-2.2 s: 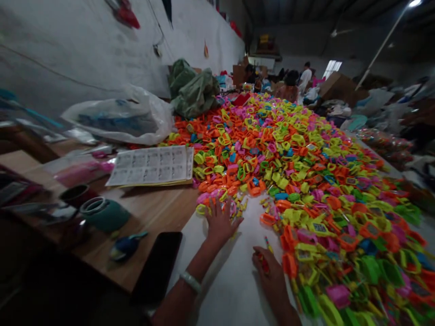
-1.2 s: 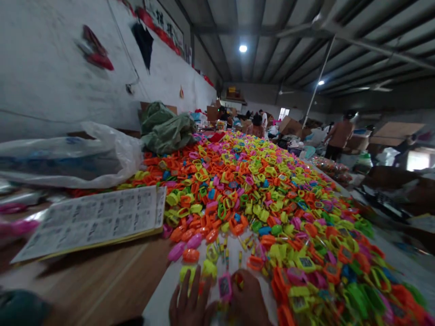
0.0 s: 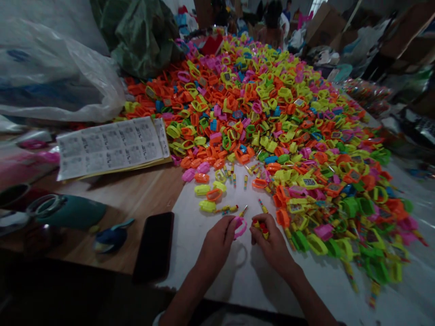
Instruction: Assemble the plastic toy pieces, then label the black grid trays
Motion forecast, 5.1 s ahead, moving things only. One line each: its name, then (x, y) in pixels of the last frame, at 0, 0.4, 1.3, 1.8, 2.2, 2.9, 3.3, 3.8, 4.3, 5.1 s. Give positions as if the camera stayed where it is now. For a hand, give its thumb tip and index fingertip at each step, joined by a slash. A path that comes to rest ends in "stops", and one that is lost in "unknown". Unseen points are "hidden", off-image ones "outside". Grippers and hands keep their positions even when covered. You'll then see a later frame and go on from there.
pink toy watch: (239, 226) (240, 232) (239, 244) hidden hidden hidden hidden hidden hidden hidden
yellow toy watch: (207, 206) (207, 206) (207, 206) (206, 213) (214, 218) (232, 230) (232, 232) (233, 248) hidden hidden
orange toy watch: (214, 195) (214, 195) (214, 195) (214, 195) (214, 195) (214, 195) (214, 195) (214, 195) (214, 198) (219, 224)
small yellow-red toy stick: (230, 209) (230, 209) (230, 209) (231, 212) (235, 217) (245, 230) (243, 231) hidden hidden hidden
small yellow-red toy stick: hidden hidden hidden hidden hidden (222, 212) (222, 212) (222, 212) (222, 212) (236, 228)
left hand: (236, 226)/(240, 224) (239, 228)/(242, 226) (233, 228)/(233, 244) (202, 212)/(202, 210) unknown
right hand: (250, 230)/(250, 223) (251, 235)/(248, 227) (254, 244)/(252, 241) (242, 219)/(236, 217) unknown

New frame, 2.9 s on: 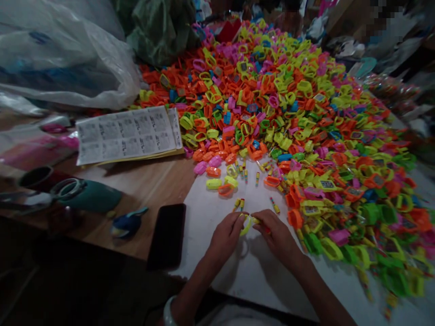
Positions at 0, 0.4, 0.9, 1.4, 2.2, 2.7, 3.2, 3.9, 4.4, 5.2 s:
yellow toy watch: (246, 224) (246, 226) (246, 242) hidden hidden hidden hidden hidden hidden hidden
orange toy watch: (226, 190) (226, 190) (226, 190) (227, 190) (232, 217) (242, 217) (239, 226) (237, 234) (238, 246) hidden
small yellow-red toy stick: (237, 205) (237, 205) (237, 205) (237, 205) (251, 223) (255, 224) (254, 219) (248, 226) hidden hidden
left hand: (243, 216)/(248, 215) (245, 219)/(250, 219) (249, 225)/(245, 243) (227, 188)/(225, 185) (233, 211)/(236, 217) (238, 219)/(245, 209) (238, 218)/(239, 228) (239, 220)/(237, 237) (244, 231)/(237, 249) (233, 194)/(234, 192)
right hand: (257, 227)/(251, 219) (257, 228)/(247, 219) (254, 240)/(254, 243) (284, 206)/(284, 199) (248, 228)/(245, 221) (246, 227)/(245, 220) (254, 226)/(246, 214) (248, 235)/(243, 223) (246, 246)/(248, 244) (244, 207)/(247, 206)

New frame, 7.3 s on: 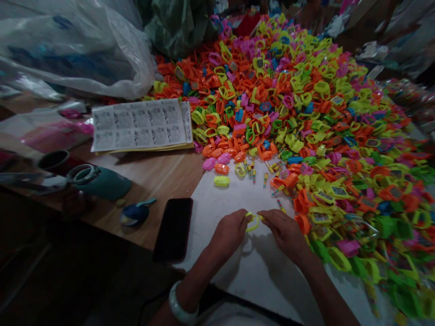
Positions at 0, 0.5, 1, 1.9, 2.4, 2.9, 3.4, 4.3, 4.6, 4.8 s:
yellow toy watch: (252, 222) (251, 232) (324, 189) hidden hidden hidden hidden hidden hidden hidden
yellow toy watch: (222, 181) (222, 181) (222, 180) (247, 214) (248, 216) (251, 222) hidden hidden hidden hidden
orange toy watch: (222, 168) (222, 168) (222, 168) (222, 168) (222, 168) (222, 168) (224, 175) (241, 207) (240, 210) (243, 214)
small yellow-red toy stick: (266, 178) (266, 178) (266, 178) (266, 178) (266, 178) (266, 178) (266, 178) (257, 213) (254, 220) (259, 215)
left hand: (250, 216)/(248, 227) (251, 222)/(245, 234) (228, 183)/(226, 173) (252, 222)/(252, 222) (253, 224)/(253, 225) (257, 226)/(255, 226) (228, 177)/(231, 175) (249, 209)/(242, 196) (239, 204)/(242, 198) (243, 207)/(245, 208)
right hand: (266, 222)/(257, 215) (261, 233)/(259, 228) (336, 209)/(347, 190) (259, 219)/(257, 213) (260, 222)/(256, 216) (260, 228)/(260, 230) (296, 199)/(291, 187) (251, 215)/(249, 211) (250, 223)/(250, 215) (257, 220)/(252, 214)

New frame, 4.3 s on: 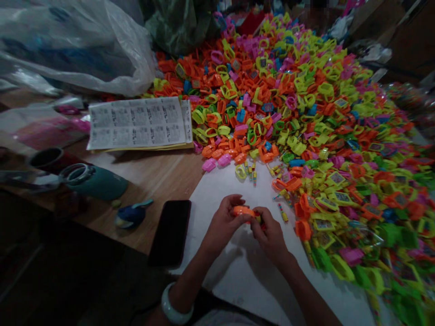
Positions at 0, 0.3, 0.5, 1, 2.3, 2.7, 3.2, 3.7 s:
orange toy watch: (243, 212) (241, 215) (244, 219) (247, 226) (255, 232) hidden hidden hidden
yellow toy watch: (241, 172) (241, 172) (241, 172) (241, 172) (241, 172) (243, 170) (238, 192) (252, 213)
small yellow-red toy stick: (258, 219) (256, 226) (261, 221) (258, 221) (267, 235) hidden hidden hidden
small yellow-red toy stick: hidden hidden hidden hidden hidden hidden (258, 186) (262, 211)
left hand: (250, 214)/(243, 200) (240, 208)/(243, 201) (244, 212)/(246, 212) (249, 218)/(250, 226) (255, 208)/(256, 232) (239, 170)/(243, 160) (238, 189)/(238, 193) (246, 209)/(250, 197)
right hand: (252, 220)/(250, 216) (251, 229)/(251, 220) (258, 226)/(254, 219) (259, 225)/(251, 216) (269, 238)/(265, 230) (296, 192)/(292, 182) (261, 189)/(258, 187) (257, 215)/(255, 215)

